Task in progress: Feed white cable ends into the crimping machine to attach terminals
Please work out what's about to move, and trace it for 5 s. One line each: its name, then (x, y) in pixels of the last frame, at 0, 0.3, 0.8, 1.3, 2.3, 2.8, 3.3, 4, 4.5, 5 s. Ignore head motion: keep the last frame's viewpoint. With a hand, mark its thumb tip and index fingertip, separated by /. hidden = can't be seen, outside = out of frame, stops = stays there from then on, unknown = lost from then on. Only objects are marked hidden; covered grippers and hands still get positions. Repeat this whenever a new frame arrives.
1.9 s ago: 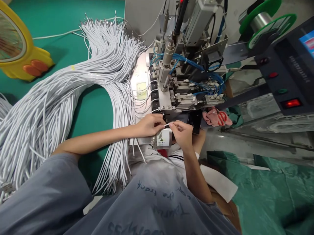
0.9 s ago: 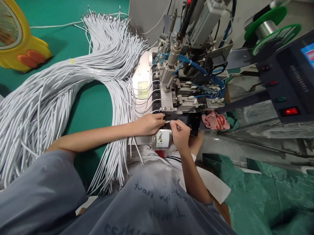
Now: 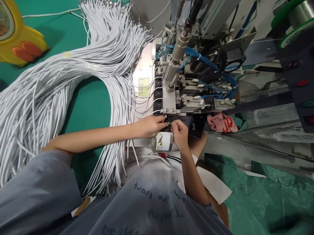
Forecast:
white cable: (168, 123) (168, 123) (167, 123) (162, 123) (152, 115) stops
white cable: (135, 152) (135, 152) (135, 152) (135, 152) (169, 137) (169, 137) (167, 136) (169, 134) (168, 124) (169, 124)
left hand: (162, 126)/(167, 123) (160, 123)/(167, 122) (160, 123)/(165, 122) (151, 123)/(150, 127) (168, 135)/(170, 138) (168, 136)/(171, 141) (166, 134)/(168, 136) (169, 133)/(170, 135) (162, 125)/(163, 125) (158, 126)/(168, 122)
right hand: (173, 122)/(172, 128) (171, 121)/(171, 126) (171, 120)/(171, 126) (171, 118)/(173, 126) (172, 136)/(173, 131) (172, 135)/(170, 134) (171, 134)/(168, 137) (172, 131)/(170, 136) (176, 124)/(172, 128) (171, 122)/(171, 126)

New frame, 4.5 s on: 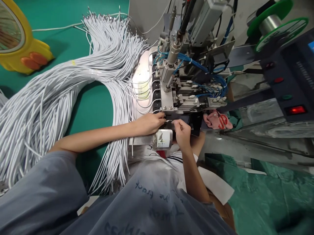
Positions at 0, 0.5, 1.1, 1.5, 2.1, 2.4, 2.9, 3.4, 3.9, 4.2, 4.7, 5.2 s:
white cable: (168, 121) (168, 121) (163, 121) (156, 111) (153, 112) (153, 112) (153, 112) (153, 112) (153, 112) (153, 112) hidden hidden
white cable: (132, 147) (132, 147) (132, 147) (132, 147) (171, 130) (169, 132) (167, 127) (166, 128) (166, 126) (167, 125) (168, 122) (168, 121)
left hand: (162, 123)/(163, 124) (158, 124)/(167, 121) (153, 123)/(152, 125) (151, 114)/(152, 114) (168, 131)/(170, 132) (169, 133)/(171, 136) (164, 126)/(165, 130) (165, 128)/(162, 131) (164, 125)/(161, 129) (165, 126)/(163, 128) (161, 122)/(160, 124) (160, 123)/(166, 120)
right hand: (174, 121)/(171, 125) (170, 120)/(170, 124) (171, 117)/(171, 124) (145, 147)/(146, 153) (179, 130)/(175, 129) (170, 131)/(171, 133) (171, 128)/(168, 129) (169, 127)/(167, 129) (170, 125)/(167, 133) (171, 125)/(170, 134) (173, 120)/(171, 124) (170, 119)/(171, 125)

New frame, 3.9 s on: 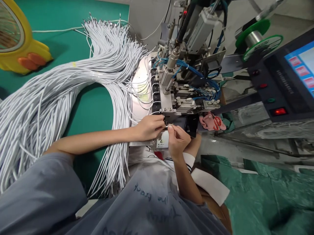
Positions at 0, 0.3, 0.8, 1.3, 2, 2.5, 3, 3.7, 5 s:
white cable: (166, 127) (167, 126) (167, 123) (167, 122) (167, 122) (163, 123) (153, 113) stops
left hand: (164, 126)/(161, 130) (165, 126)/(163, 129) (160, 123)/(159, 125) (159, 124)/(164, 122) (161, 124)/(164, 122) (153, 123)/(154, 126) (149, 114)/(151, 115) (170, 136)/(173, 137) (169, 135)/(169, 137)
right hand: (170, 126)/(167, 133) (170, 125)/(170, 134) (172, 121)/(170, 125) (169, 121)/(169, 126) (170, 119)/(168, 125) (169, 119)/(170, 125) (132, 154)/(130, 156) (173, 135)/(174, 135) (173, 132)/(170, 136)

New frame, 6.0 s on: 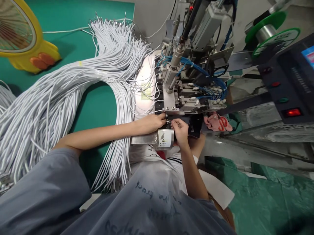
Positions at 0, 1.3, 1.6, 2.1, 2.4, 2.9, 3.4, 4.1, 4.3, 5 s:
white cable: (168, 121) (166, 122) (161, 116) (161, 110) (155, 113) stops
white cable: hidden hidden hidden hidden (132, 151) (155, 154) (175, 137) (172, 137) (172, 137) (172, 131)
left hand: (160, 123)/(163, 122) (157, 122)/(156, 124) (153, 117)/(154, 119) (154, 115)/(155, 117) (168, 144)/(163, 142) (174, 154)/(175, 148) (173, 138)/(175, 141) (173, 140)/(172, 143) (172, 140)/(172, 142) (167, 132)/(169, 133)
right hand: (172, 121)/(172, 123) (171, 118)/(172, 125) (182, 126)/(178, 132) (129, 149)/(130, 153) (129, 151)/(129, 152) (161, 150)/(157, 150) (181, 137)/(177, 135) (175, 135)/(173, 139) (175, 136)/(173, 138) (175, 131)/(175, 139)

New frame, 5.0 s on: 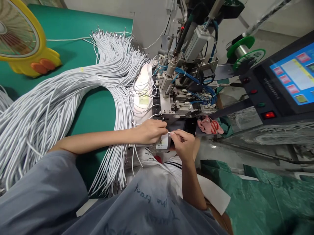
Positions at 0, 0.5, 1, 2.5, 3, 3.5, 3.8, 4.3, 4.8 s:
white cable: (168, 133) (166, 125) (166, 125) (151, 117) (151, 117) hidden hidden hidden hidden
white cable: (133, 160) (133, 160) (133, 160) hidden (175, 149) (176, 145) (174, 143) (170, 140) (169, 136)
left hand: (164, 133)/(166, 134) (159, 126)/(158, 128) (159, 126)/(165, 124) (167, 154)/(161, 153) (171, 148)/(173, 147) (171, 146)/(172, 151) (173, 145)/(176, 148) (169, 142)/(168, 145) (168, 136)/(166, 139)
right hand: (171, 132)/(171, 140) (172, 124)/(169, 126) (168, 123)/(167, 127) unknown

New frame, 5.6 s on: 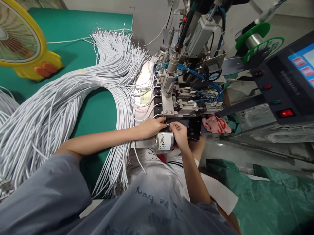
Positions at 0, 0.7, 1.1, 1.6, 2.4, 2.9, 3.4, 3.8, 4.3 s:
white cable: (168, 125) (168, 125) (168, 125) (165, 125) (153, 118) stops
white cable: (139, 161) (139, 161) (139, 161) (139, 161) (171, 149) (174, 144) (171, 142) (172, 140) (170, 134)
left hand: (161, 126)/(165, 126) (160, 126)/(166, 125) (160, 126)/(165, 125) (153, 124)/(152, 129) (173, 155)/(176, 146) (172, 147)/(174, 151) (170, 143)/(169, 147) (168, 142)/(168, 145) (165, 135)/(161, 137)
right hand: (170, 124)/(170, 126) (174, 125)/(171, 123) (170, 123)/(170, 124) (172, 120)/(174, 127) (172, 150)/(173, 149) (177, 143)/(174, 143) (174, 140)/(172, 143) (174, 140)/(172, 144) (172, 136)/(172, 145)

